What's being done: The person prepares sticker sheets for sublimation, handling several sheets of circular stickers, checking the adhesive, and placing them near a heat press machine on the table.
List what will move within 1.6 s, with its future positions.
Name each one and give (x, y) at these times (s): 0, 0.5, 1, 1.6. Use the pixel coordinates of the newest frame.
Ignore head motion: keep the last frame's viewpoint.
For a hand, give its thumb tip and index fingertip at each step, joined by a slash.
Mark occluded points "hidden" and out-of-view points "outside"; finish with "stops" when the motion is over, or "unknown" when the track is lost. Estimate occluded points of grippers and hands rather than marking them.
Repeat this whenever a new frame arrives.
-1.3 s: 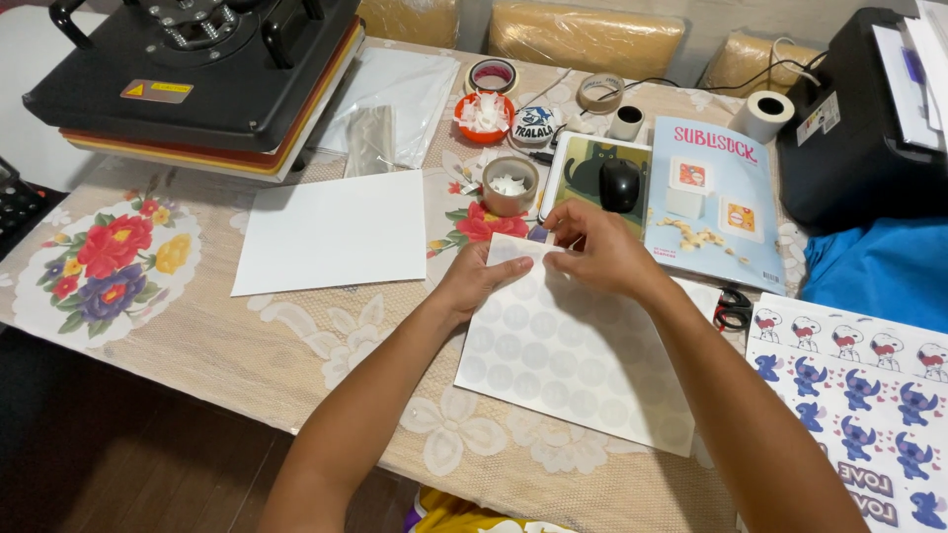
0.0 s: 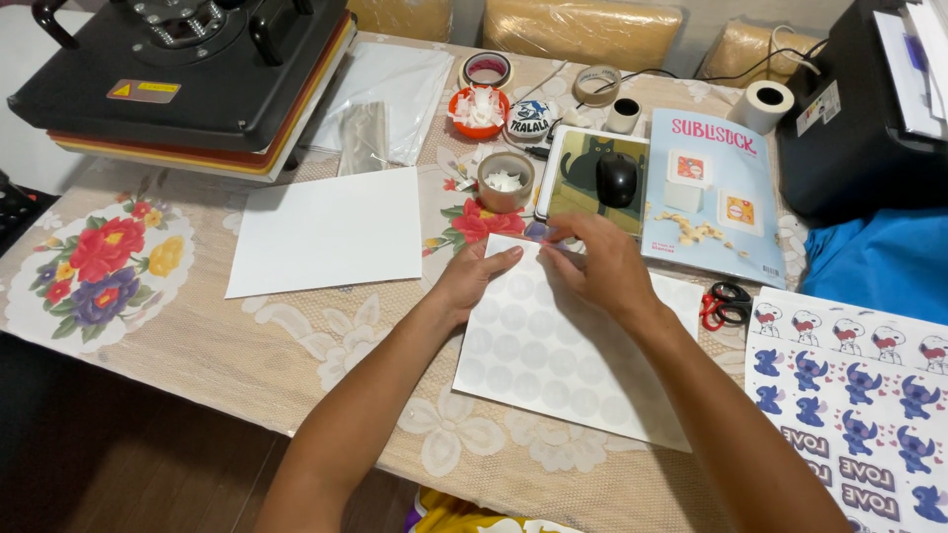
left hand: (528, 252)/(526, 247) (528, 257)/(525, 248) (531, 265)/(523, 244) (528, 273)/(515, 245)

